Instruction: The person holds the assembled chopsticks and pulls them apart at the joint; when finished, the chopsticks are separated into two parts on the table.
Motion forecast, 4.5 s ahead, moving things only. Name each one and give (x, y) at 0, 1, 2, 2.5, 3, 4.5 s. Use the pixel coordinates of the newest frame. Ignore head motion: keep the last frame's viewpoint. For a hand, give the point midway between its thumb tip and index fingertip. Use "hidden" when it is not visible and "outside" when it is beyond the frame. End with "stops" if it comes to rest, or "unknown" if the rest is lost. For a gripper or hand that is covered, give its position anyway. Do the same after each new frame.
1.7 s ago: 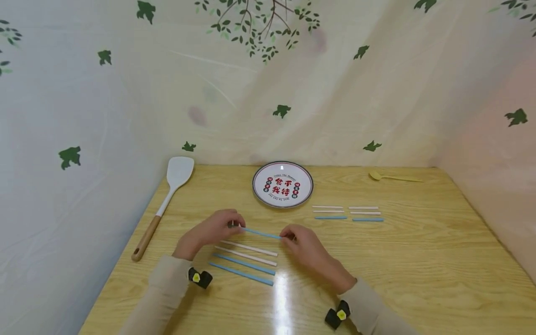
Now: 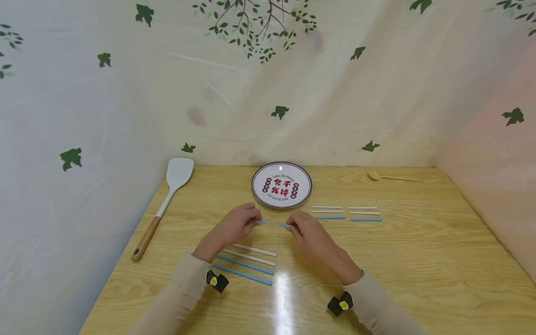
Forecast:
blue chopstick tip half: (261, 222) (266, 219) (321, 226) (332, 229) (336, 232) (335, 226)
blue chopstick handle half: (286, 225) (341, 218) (370, 227) (374, 226) (374, 228) (367, 226)
left hand: (258, 221) (269, 220) (319, 225) (328, 230) (335, 233) (333, 226)
right hand: (291, 225) (341, 220) (370, 226) (374, 226) (372, 227) (366, 226)

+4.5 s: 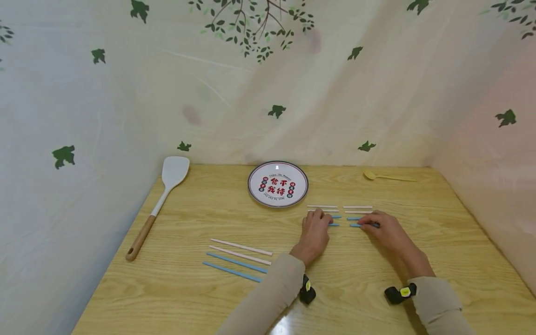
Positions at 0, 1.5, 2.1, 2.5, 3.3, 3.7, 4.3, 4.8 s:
pale pink chopstick tip half: (226, 243) (226, 243) (226, 243) (226, 243) (229, 244) (229, 243) (236, 238) (250, 231)
pale pink chopstick handle half: (257, 250) (257, 250) (257, 250) (257, 250) (255, 250) (255, 250) (262, 241) (270, 231)
left hand: (329, 226) (326, 224) (282, 225) (245, 224) (221, 239) (222, 239) (234, 237) (252, 232)
right hand: (361, 226) (349, 220) (325, 224) (300, 228) (264, 250) (264, 252) (271, 242) (274, 232)

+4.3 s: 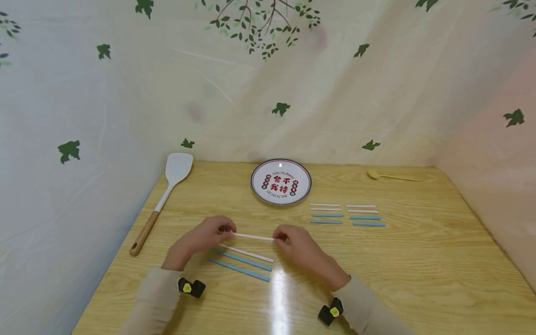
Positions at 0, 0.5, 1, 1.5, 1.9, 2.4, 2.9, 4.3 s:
pale pink chopstick tip half: (240, 235) (255, 229) (261, 230) (264, 230) (264, 229) (264, 229) (266, 228) (268, 228)
pale pink chopstick handle half: (265, 239) (273, 229) (271, 229) (274, 230) (274, 230) (276, 230) (279, 230) (285, 228)
left hand: (236, 235) (254, 229) (261, 230) (265, 231) stops
right hand: (274, 240) (277, 230) (273, 231) (275, 232) (276, 232) (278, 231) (282, 231) (290, 230)

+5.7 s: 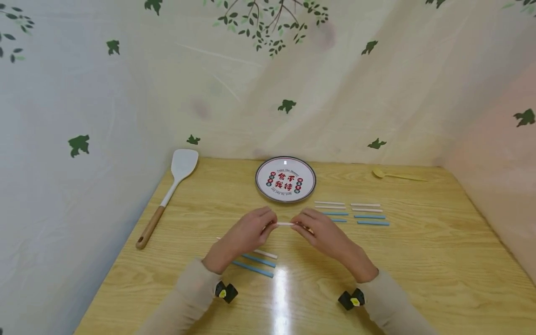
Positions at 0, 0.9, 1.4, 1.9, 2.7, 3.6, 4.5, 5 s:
pale pink chopstick tip half: (279, 223) (283, 230) (270, 219) (258, 210) (326, 227) (340, 225) (340, 226) (333, 227)
pale pink chopstick handle half: (290, 224) (294, 230) (333, 224) (367, 219) (376, 228) stops

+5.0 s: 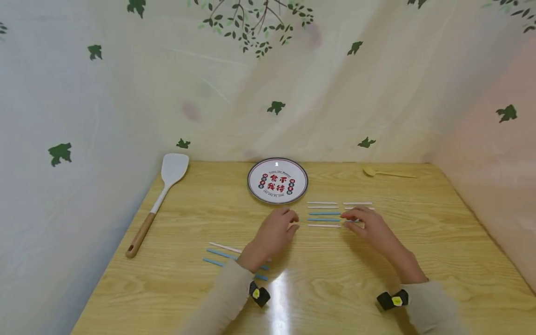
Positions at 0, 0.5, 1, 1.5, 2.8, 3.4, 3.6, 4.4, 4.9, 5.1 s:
pale pink chopstick tip half: (224, 247) (224, 247) (224, 247) (225, 250) (261, 231) (271, 234) (273, 235) (264, 229) (259, 225) (281, 226)
pale pink chopstick handle half: (253, 255) (253, 255) (253, 255) (254, 257) (275, 232) (279, 233) (281, 235) (343, 221) (353, 225) (361, 228)
left hand: (299, 224) (238, 235) (217, 242) (222, 244) (264, 232) (274, 235) (276, 236) unknown
right hand: (343, 221) (302, 232) (270, 250) (268, 259) (279, 233) (281, 236) (284, 237) (344, 225) (353, 226) (364, 229)

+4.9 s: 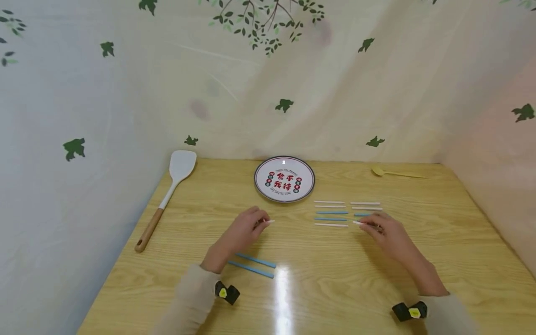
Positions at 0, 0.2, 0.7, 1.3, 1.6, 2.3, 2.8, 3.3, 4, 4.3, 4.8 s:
pale pink chopstick tip half: (268, 222) (290, 224) (331, 230) (341, 232) (343, 232) (343, 233) (337, 232) stops
pale pink chopstick handle half: (361, 224) (370, 227) (376, 234) (373, 234) (374, 235) (373, 235) (377, 235) (381, 235) stops
blue two-piece chopstick: (248, 258) (248, 258) (248, 258) (248, 258) (248, 258) (248, 258) (248, 258) (248, 258) (248, 258) (248, 256) (257, 250)
left hand: (270, 222) (291, 225) (328, 229) (338, 230) (341, 230) (342, 228) (303, 235) (254, 242) (226, 247) (227, 248) (236, 242)
right hand: (361, 226) (372, 228) (378, 235) (373, 234) (373, 235) (374, 235) (350, 231) (308, 239) (273, 260) (273, 262) (283, 254)

